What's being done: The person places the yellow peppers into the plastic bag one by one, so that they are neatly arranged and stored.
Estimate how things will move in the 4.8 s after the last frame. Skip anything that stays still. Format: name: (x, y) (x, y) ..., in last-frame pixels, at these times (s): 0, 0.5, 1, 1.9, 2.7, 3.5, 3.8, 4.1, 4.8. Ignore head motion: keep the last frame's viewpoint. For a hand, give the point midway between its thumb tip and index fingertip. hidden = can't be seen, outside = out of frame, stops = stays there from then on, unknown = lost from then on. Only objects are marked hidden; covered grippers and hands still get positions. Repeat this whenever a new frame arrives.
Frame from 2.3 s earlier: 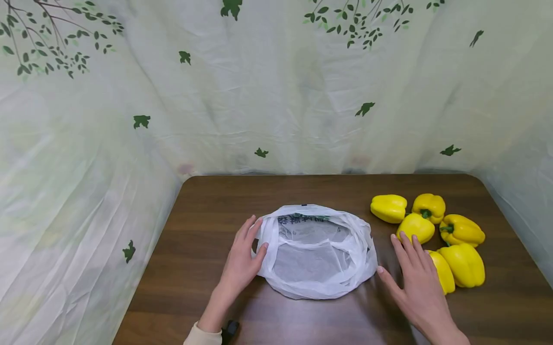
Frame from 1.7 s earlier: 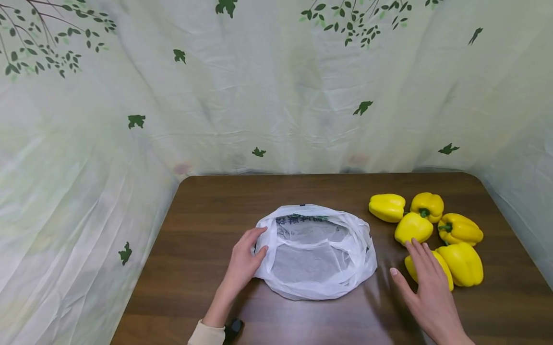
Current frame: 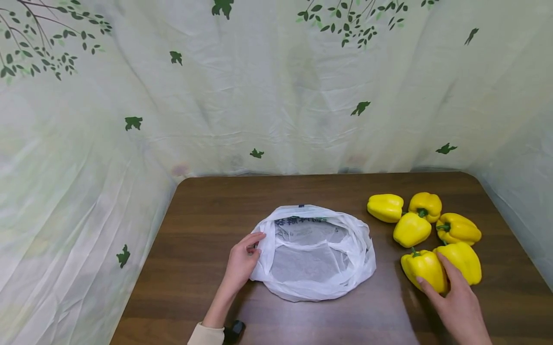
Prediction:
yellow bell pepper: (424, 271) (419, 271) (415, 267) (409, 258) (390, 247) (361, 240) (356, 239) (350, 237) (338, 236)
right hand: (421, 262) (417, 262) (413, 260) (411, 253) (390, 244) (360, 239) (355, 239) (348, 236) (339, 233)

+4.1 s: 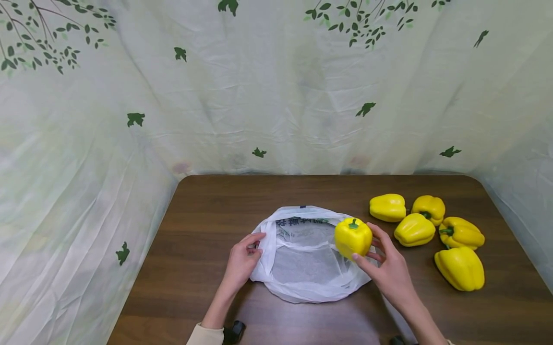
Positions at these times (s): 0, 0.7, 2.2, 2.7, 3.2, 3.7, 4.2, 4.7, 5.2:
yellow bell pepper: (353, 240) (342, 238) (315, 235) (307, 235) (298, 236) (294, 233) (294, 228) stops
right hand: (351, 238) (341, 235) (312, 228) (303, 227) (293, 228) (290, 225) (290, 220) stops

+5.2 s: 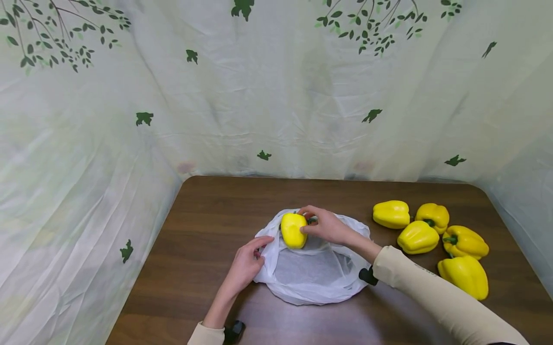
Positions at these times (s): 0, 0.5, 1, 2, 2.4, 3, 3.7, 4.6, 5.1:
right hand: (291, 223) (290, 224) (292, 223) (310, 229) (317, 239) (332, 248) (345, 255) (375, 259) (394, 263)

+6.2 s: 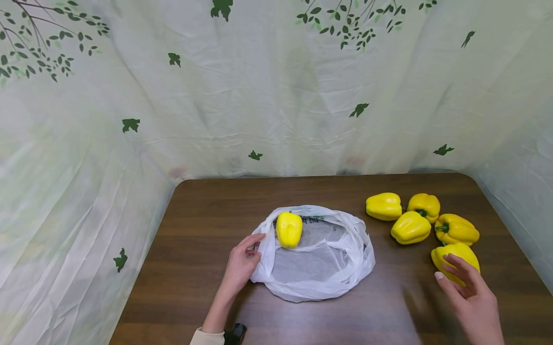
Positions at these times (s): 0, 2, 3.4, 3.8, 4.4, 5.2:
yellow bell pepper: (456, 264) (455, 263) hidden (440, 267) (424, 263) (410, 257)
right hand: (433, 261) (464, 253) unknown

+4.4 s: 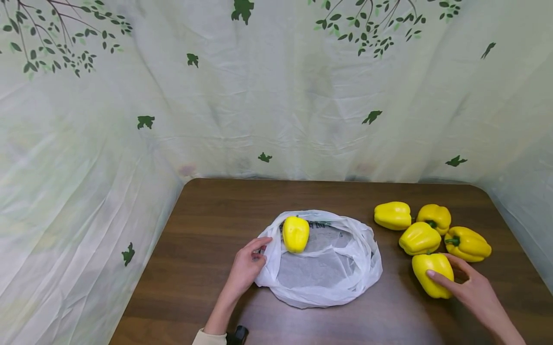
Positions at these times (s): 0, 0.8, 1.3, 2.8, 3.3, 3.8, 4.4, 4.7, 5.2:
yellow bell pepper: (433, 275) (420, 268) (415, 258) (378, 241) (366, 241) (355, 245) (343, 245) (337, 245) (329, 241)
right hand: (432, 261) (415, 258) (410, 250) (374, 241) (361, 241) (350, 243) (336, 240) (330, 239) (324, 235)

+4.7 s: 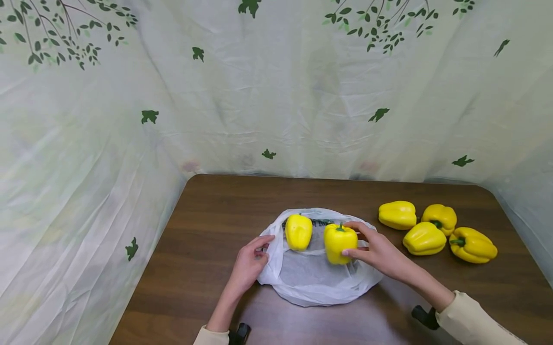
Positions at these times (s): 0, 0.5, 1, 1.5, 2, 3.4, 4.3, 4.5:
yellow bell pepper: (340, 243) (333, 239) (327, 234) (325, 233) (323, 233) stops
right hand: (334, 237) (327, 233) (321, 227) (318, 226) (316, 226) (313, 225) (322, 224) (324, 224)

